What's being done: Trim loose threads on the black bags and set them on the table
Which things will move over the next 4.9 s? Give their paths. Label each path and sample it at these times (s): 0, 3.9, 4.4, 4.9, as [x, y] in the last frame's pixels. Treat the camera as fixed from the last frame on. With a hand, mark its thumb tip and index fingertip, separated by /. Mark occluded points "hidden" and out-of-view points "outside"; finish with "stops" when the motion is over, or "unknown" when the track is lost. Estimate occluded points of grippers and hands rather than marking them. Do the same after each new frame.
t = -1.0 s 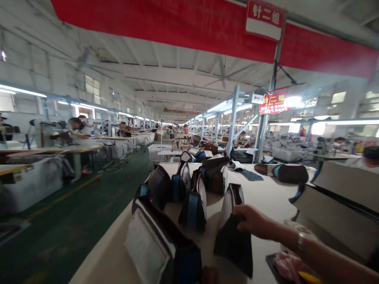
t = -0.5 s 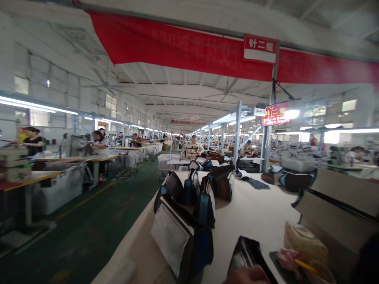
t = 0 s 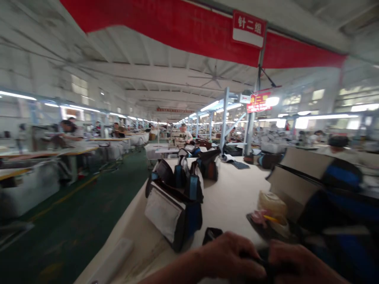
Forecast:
black bag with brown stripe: [237, 256] hidden [249, 252] [250, 255]
left hand: [263, 279]/[258, 269] [254, 274]/[247, 273] [247, 269]/[249, 272] [249, 264]/[249, 271]

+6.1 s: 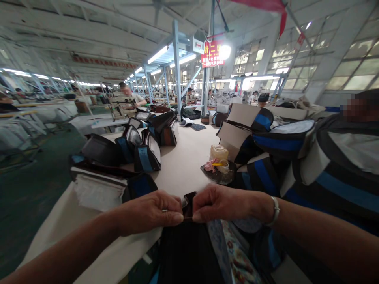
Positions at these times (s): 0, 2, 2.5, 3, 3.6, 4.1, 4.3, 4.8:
black bag with brown stripe: [189, 246] hidden [147, 211] [211, 223] [221, 231] [220, 225] [220, 227] [219, 234]

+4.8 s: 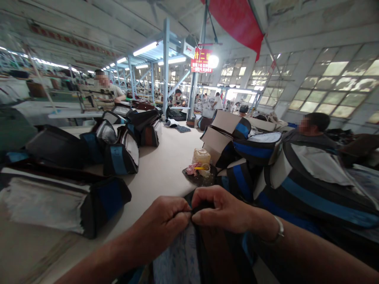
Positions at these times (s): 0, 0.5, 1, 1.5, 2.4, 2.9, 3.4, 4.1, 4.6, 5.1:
black bag with brown stripe: [197, 248] [197, 252] [195, 260] [196, 276] [188, 252] [160, 279] outside [162, 283] [163, 277] [161, 279]
left hand: [187, 214]/[182, 229] [187, 217]/[179, 230] [185, 218]/[181, 236] [200, 227]/[185, 246] [169, 209]/[174, 219] outside/[149, 267] [165, 251]/[160, 254] [168, 248]/[166, 252] [168, 245]/[164, 248] [166, 245]/[162, 247]
right hand: [193, 221]/[194, 216] [198, 216]/[195, 220] [198, 220]/[195, 223] [203, 240]/[204, 243] [184, 211]/[193, 211] [170, 270]/[162, 251] [171, 243]/[177, 241] [177, 233]/[181, 238] [178, 241]/[177, 240] [178, 241]/[174, 241]

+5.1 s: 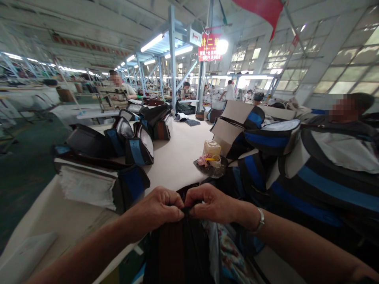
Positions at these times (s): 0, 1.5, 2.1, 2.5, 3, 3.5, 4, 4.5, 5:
black bag with brown stripe: [179, 241] [180, 242] [178, 245] [178, 247] [177, 247] [176, 247] [175, 247] [177, 247] [187, 246]
left hand: [182, 217]/[179, 218] [183, 216]/[181, 219] [186, 216]/[176, 221] [184, 218]/[180, 224] [184, 217]/[181, 220] [186, 218]/[181, 223] [183, 217]/[182, 224] [188, 212]/[180, 229] [197, 220]/[185, 234]
right hand: [191, 215]/[188, 215] [189, 221]/[191, 214] [193, 215]/[189, 215] [193, 215]/[189, 215] [189, 211]/[191, 217] [187, 196]/[199, 210] [190, 214]/[192, 215] [197, 227]/[192, 228] [202, 216]/[203, 219]

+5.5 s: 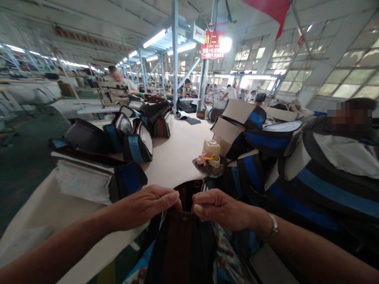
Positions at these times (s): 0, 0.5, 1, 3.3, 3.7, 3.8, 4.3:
black bag with brown stripe: [182, 238] [187, 222] [189, 227] [282, 111] [276, 118] stops
left hand: [181, 196]/[178, 217] [186, 229]/[171, 241] [179, 219]/[168, 229] unknown
right hand: [194, 211]/[209, 219] [191, 236]/[214, 236] [191, 225]/[211, 227] [280, 105]/[286, 104] [262, 124]/[259, 127] [249, 129]/[246, 132] [153, 149]/[155, 150]

